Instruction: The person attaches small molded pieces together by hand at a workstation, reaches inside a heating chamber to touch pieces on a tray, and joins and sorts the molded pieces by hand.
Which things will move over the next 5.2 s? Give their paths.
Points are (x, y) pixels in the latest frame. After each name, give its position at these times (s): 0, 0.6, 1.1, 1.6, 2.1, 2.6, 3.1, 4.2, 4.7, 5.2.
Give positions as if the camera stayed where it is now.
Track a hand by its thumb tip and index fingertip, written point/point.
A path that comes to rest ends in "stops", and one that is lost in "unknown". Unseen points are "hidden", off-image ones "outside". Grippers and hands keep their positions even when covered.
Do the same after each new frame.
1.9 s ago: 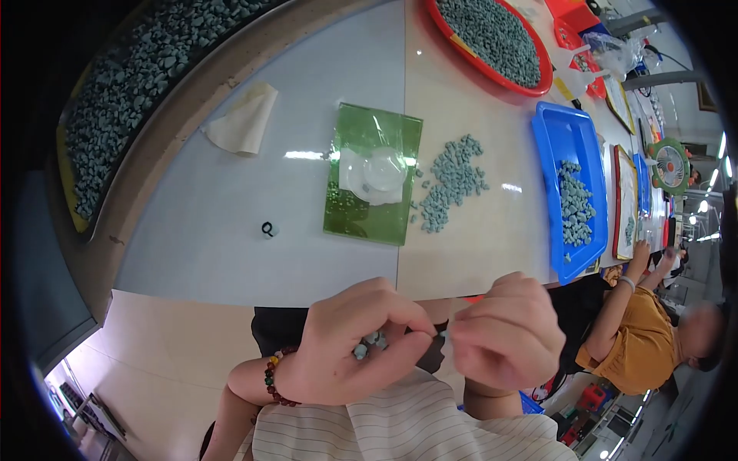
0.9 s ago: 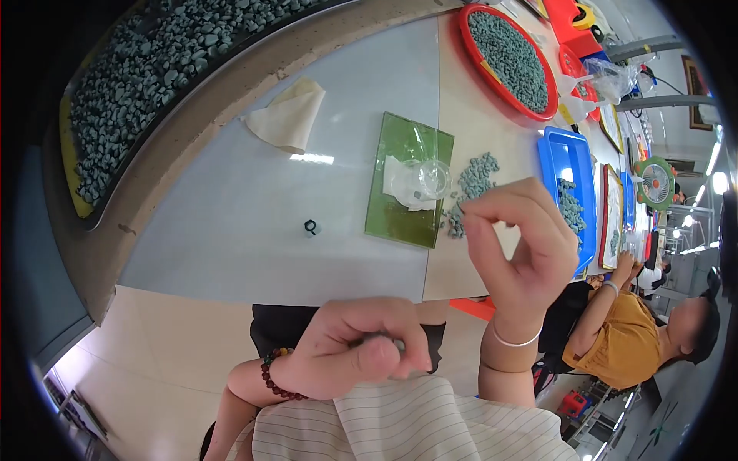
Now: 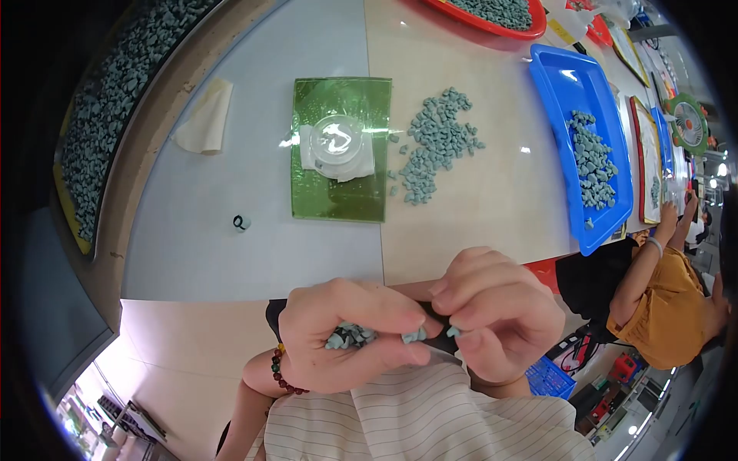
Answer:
handful of gray-green molded pieces: (349, 337) (358, 337) (365, 328) (396, 352) (399, 339) (399, 350) (399, 360) (373, 376) (353, 355) (315, 351)
small gray-green molded piece: (453, 332) (432, 334) (434, 335) (567, 266) hidden hidden hidden hidden hidden hidden
small gray-green molded piece: hidden hidden hidden hidden hidden hidden hidden hidden (414, 341) (380, 348)
left hand: (420, 353)/(403, 321) (432, 357)/(407, 333) (440, 354)/(418, 330) (397, 311)/(420, 346) (406, 272)/(408, 328) (357, 269)/(372, 343) (391, 289)/(402, 347) (422, 370)/(421, 359) (402, 341)/(403, 335) (364, 350)/(369, 350)
right hand: (444, 321)/(457, 308) (441, 329)/(448, 318) (438, 340)/(449, 322) (551, 257)/(576, 234) (518, 192)/(520, 167) (495, 152)/(505, 145) (559, 174)/(572, 172) (444, 370)/(455, 377) (420, 334)/(421, 334) (392, 338)/(385, 333)

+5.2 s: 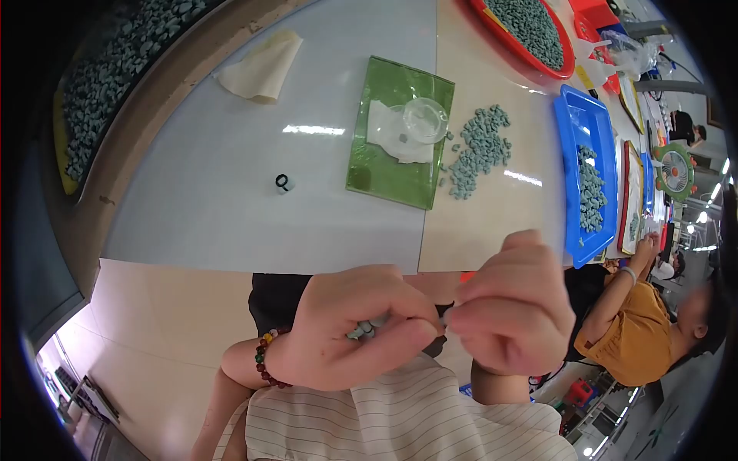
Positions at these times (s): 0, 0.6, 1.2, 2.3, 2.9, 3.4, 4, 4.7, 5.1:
handful of gray-green molded pieces: (363, 330) (339, 317) (335, 319) (411, 307) (414, 322) (439, 303) (425, 321) (403, 308) (414, 322)
small gray-green molded piece: (444, 323) (440, 132) (485, 272) (481, 310) (484, 316) (502, 322) hidden hidden hidden
left hand: (419, 327)/(423, 328) (359, 340)/(386, 335) (407, 330)/(405, 317) (464, 322)/(466, 294) (466, 321)/(472, 304) (482, 323)/(493, 300) (426, 259)/(431, 311) (442, 304)/(463, 301) (463, 321)/(472, 312)
right hand: (449, 315)/(458, 304) (462, 134)/(462, 124) (482, 274)/(475, 261) (478, 312)/(506, 304) (476, 331)/(507, 325) (475, 312)/(512, 291) (547, 216)/(560, 199) (484, 228)/(497, 212) (468, 298)/(486, 306)

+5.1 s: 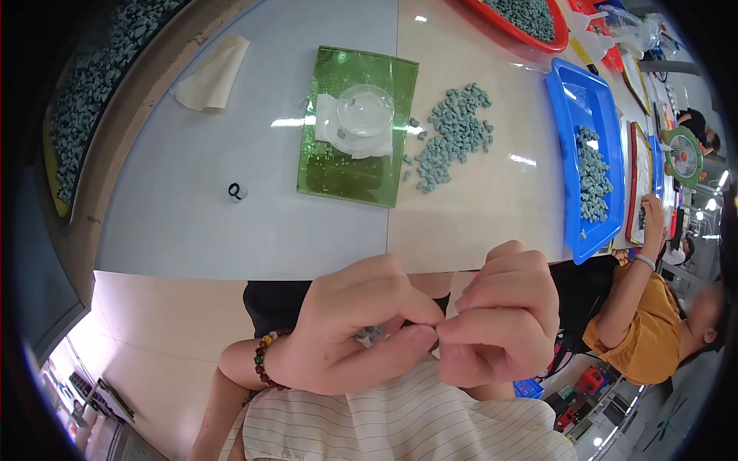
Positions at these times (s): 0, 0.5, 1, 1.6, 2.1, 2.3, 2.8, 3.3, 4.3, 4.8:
handful of gray-green molded pieces: (369, 334) (356, 335) (289, 333) (227, 319) (274, 330) (295, 324) (311, 332) (321, 341) (345, 344) (343, 336)
small gray-green molded piece: hidden (431, 327) (409, 316) (375, 123) (412, 335) (415, 331) (405, 325) (420, 337) (599, 239) hidden
left hand: (426, 334)/(435, 326) (415, 332)/(419, 324) (349, 326)/(365, 316) (267, 342)/(298, 320) (351, 335)/(332, 314) (371, 333)/(351, 309) (393, 337)/(370, 319) (406, 345)/(389, 338) (337, 299)/(373, 318) (278, 245)/(314, 342)
right hand: (435, 307)/(444, 323) (422, 323)/(439, 314) (404, 319)/(417, 297) (410, 131)/(401, 113) (397, 320)/(406, 317) (396, 314)/(412, 312) (392, 315)/(418, 312) (412, 341)/(451, 360) (588, 234)/(610, 220) (505, 162)/(506, 150)

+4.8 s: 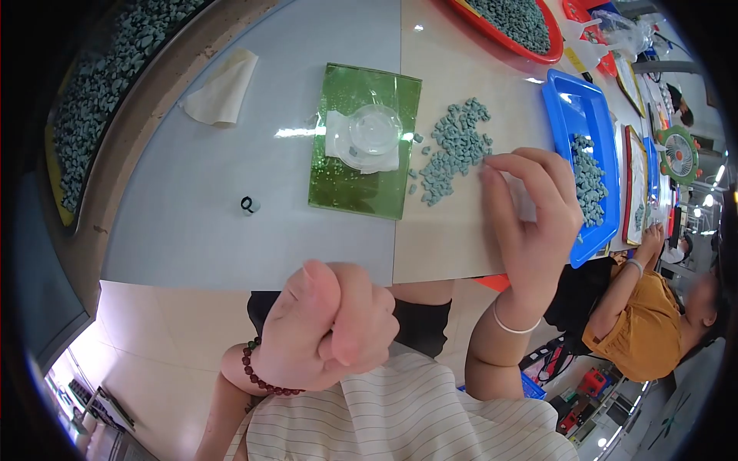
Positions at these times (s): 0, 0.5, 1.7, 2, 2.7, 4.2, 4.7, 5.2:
handful of gray-green molded pieces: (359, 341) (356, 335) (362, 337) (326, 332) (271, 332) (347, 319) (246, 286) (348, 320)
small gray-green molded piece: hidden hidden hidden hidden (421, 225) (424, 342) (611, 196) hidden
left hand: (297, 258)/(331, 348) (401, 340)/(404, 337) (402, 338)/(405, 335) (381, 331)/(391, 320) (335, 333)/(350, 328) (413, 349)/(403, 317) (199, 209)/(239, 218) (383, 334)/(407, 319)
right hand: (503, 174)/(504, 162) (423, 323)/(432, 312) (422, 332)/(430, 319) (429, 270)/(457, 257) (403, 222)/(442, 212) (404, 337)/(418, 317) (610, 203)/(622, 194) (479, 184)/(484, 172)

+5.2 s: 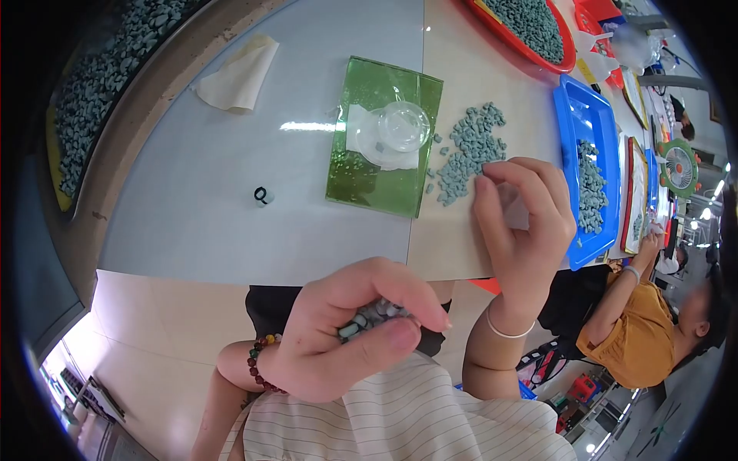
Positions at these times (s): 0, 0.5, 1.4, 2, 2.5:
handful of gray-green molded pieces: (369, 318) (340, 319) (313, 331) (295, 338) (284, 333)
small gray-green molded piece: hidden (491, 204) (437, 339) (412, 133) (436, 351)
left hand: (404, 332)/(429, 317) (393, 322)/(392, 313) (422, 343)/(425, 330) (349, 403)/(363, 348) (354, 353)/(356, 330)
right hand: (493, 187)/(500, 176) (485, 219)/(497, 211) (424, 323)/(437, 319) (445, 136)/(444, 129) (420, 324)/(430, 328)

